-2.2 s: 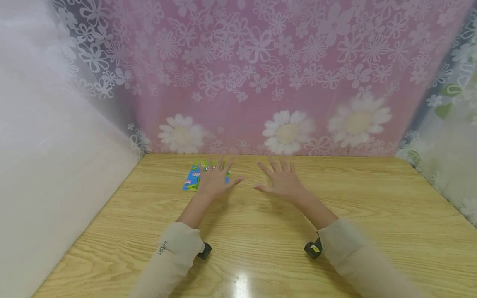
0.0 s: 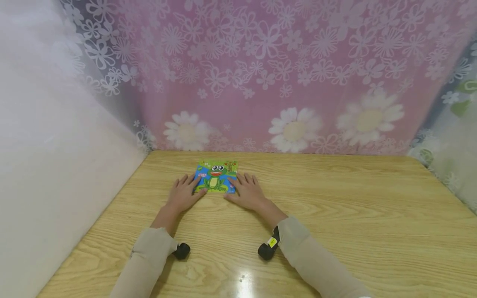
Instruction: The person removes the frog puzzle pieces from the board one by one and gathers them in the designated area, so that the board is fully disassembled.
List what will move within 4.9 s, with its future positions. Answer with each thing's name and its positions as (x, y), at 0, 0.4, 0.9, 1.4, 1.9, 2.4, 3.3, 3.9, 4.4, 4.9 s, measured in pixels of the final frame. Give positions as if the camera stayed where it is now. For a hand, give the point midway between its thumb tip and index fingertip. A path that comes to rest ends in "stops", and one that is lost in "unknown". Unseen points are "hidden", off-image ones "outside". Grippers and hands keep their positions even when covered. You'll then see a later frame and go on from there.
frog puzzle board: (215, 177) (218, 181) (222, 187) (225, 191) (228, 196) (231, 200) (237, 207) (241, 212) stops
left hand: (209, 182) (212, 187) (215, 192) (218, 197) (221, 203) (222, 208) unknown
right hand: (231, 185) (235, 190) (239, 195) (244, 201) (247, 206) (250, 211) unknown

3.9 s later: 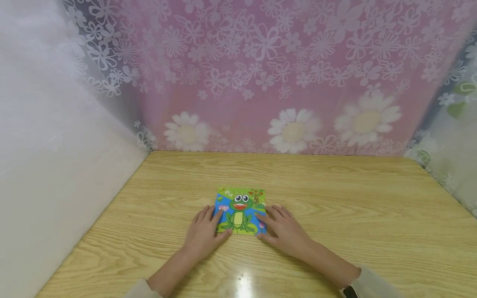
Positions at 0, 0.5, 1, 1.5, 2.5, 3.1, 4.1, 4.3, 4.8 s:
left hand: (232, 219) (233, 221) (231, 204) stops
right hand: (261, 224) (264, 226) (247, 209) (236, 196) stops

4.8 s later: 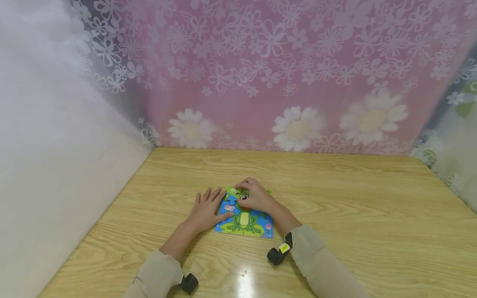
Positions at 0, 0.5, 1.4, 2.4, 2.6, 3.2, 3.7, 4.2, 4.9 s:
green and blue puzzle piece with flowers: (234, 195) (237, 195) (262, 191) (288, 196) stops
right hand: (240, 194) (244, 194) (269, 190) (295, 193) (296, 194) (294, 196) (294, 196) (277, 193) (253, 196)

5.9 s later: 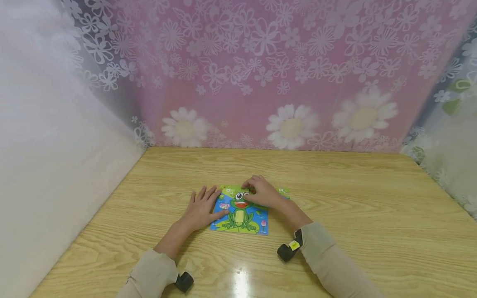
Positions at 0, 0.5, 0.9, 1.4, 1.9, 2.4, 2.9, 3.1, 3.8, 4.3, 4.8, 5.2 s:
puzzle piece with frog eyes: (242, 195) (242, 195) (242, 195) (242, 195) (242, 195) (243, 195) (243, 194) (243, 194) (259, 192) (279, 192) (297, 192) (303, 193)
right hand: (248, 192) (247, 193) (247, 193) (247, 194) (246, 194) (246, 194) (246, 193) (247, 193) (264, 191) (285, 190) (302, 191) (308, 192)

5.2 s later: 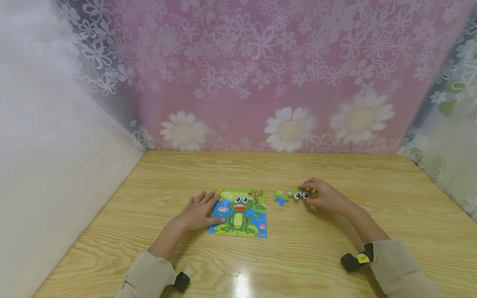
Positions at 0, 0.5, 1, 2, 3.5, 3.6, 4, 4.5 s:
right hand: (306, 194) (307, 196) (307, 197) (272, 193) (258, 197) stops

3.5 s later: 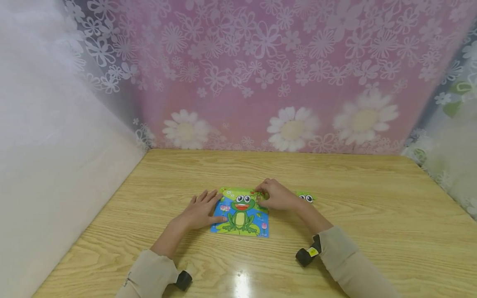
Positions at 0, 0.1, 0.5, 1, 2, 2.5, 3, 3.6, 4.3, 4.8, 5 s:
puzzle piece with fruit tree: (259, 197) (260, 197) (260, 197) (259, 196) (296, 193) (316, 193) (325, 196) stops
right hand: (261, 197) (261, 197) (261, 198) (263, 195) (300, 191) (320, 192) (330, 195) (332, 199) (327, 197) (300, 195) (288, 196)

